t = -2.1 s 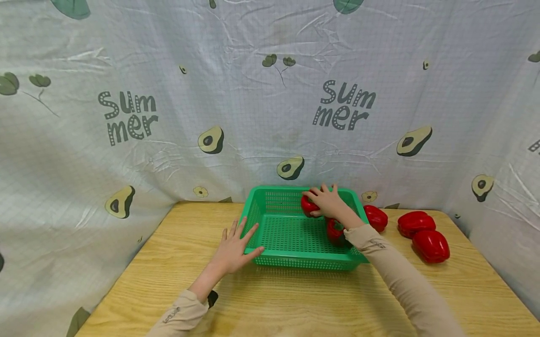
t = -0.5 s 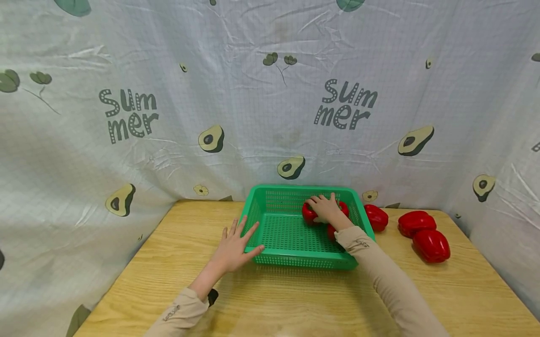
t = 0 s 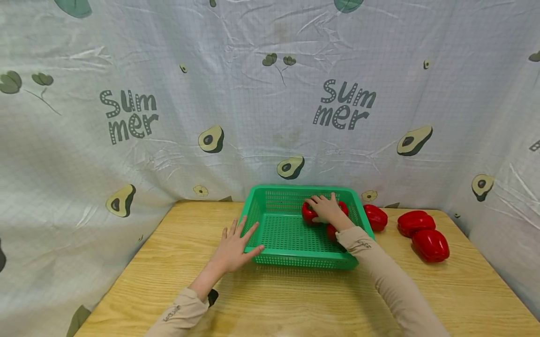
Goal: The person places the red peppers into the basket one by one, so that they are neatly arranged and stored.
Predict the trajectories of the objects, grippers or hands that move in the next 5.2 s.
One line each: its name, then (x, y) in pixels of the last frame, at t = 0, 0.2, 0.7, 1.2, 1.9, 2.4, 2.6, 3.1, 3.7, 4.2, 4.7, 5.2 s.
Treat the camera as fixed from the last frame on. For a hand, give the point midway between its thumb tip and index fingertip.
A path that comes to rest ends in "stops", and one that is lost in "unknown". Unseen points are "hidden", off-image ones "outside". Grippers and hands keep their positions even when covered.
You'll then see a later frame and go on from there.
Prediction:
right hand: (305, 210) (306, 207) (312, 204) (327, 216) (350, 231) (372, 236) (383, 238) (410, 240) (418, 243) (419, 243) (423, 244) (426, 249)

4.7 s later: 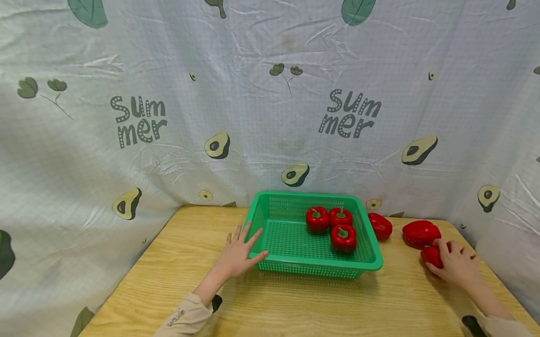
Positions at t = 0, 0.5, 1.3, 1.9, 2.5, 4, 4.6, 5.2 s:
red bell pepper: (435, 256) (440, 260) (438, 261) (432, 260) (418, 256) (374, 232) (353, 229) (336, 228)
right hand: (428, 254) (431, 259) (432, 262) (417, 259) (406, 253) (359, 230) (338, 230) (321, 229)

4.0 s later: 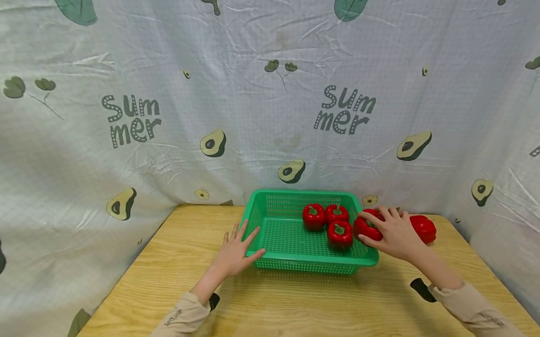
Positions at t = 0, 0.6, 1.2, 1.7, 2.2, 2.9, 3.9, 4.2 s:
red bell pepper: (370, 227) (349, 225) (332, 225) (326, 226) (321, 226) (314, 228) (313, 233) (313, 234)
right hand: (356, 226) (335, 226) (317, 226) (317, 225) (312, 224) (305, 226) (304, 237) (304, 235)

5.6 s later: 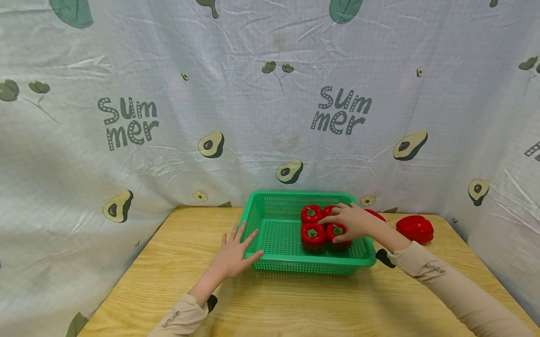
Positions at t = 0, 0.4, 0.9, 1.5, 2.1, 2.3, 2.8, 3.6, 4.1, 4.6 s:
red bell pepper: (376, 216) (376, 216) (376, 216) (376, 216) (376, 216) (376, 216) (372, 222) (374, 223) (376, 226) (378, 229)
right hand: (323, 233) (338, 233) (355, 230) (376, 224) (374, 223) (371, 222) (361, 221) (364, 224) (367, 226) (370, 228)

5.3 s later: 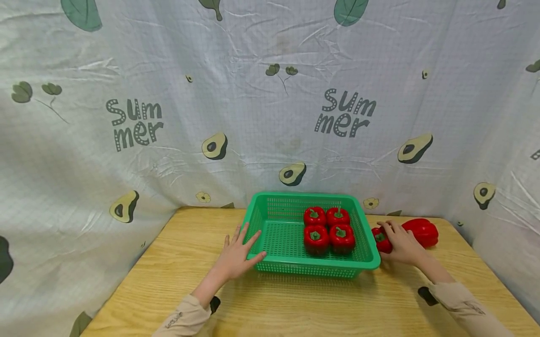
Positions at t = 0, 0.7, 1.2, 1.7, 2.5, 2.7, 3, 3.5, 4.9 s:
red bell pepper: (384, 240) (390, 238) (387, 229) (379, 223) (343, 219) (338, 215) (324, 212) (308, 209) (290, 207)
right hand: (374, 239) (381, 238) (378, 229) (370, 223) (335, 219) (327, 218) (315, 213) (297, 206) (280, 205)

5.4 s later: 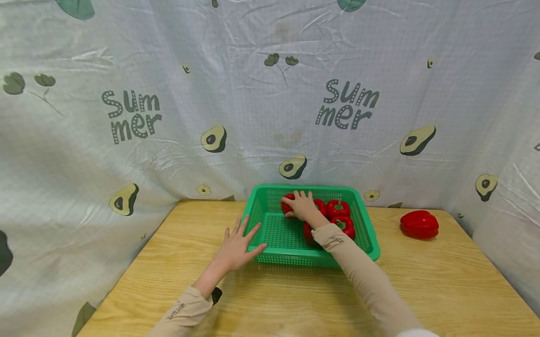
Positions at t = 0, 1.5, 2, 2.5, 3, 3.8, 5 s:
right hand: (278, 208) (285, 210) (295, 203) (312, 204) (355, 212) (406, 216) (415, 212)

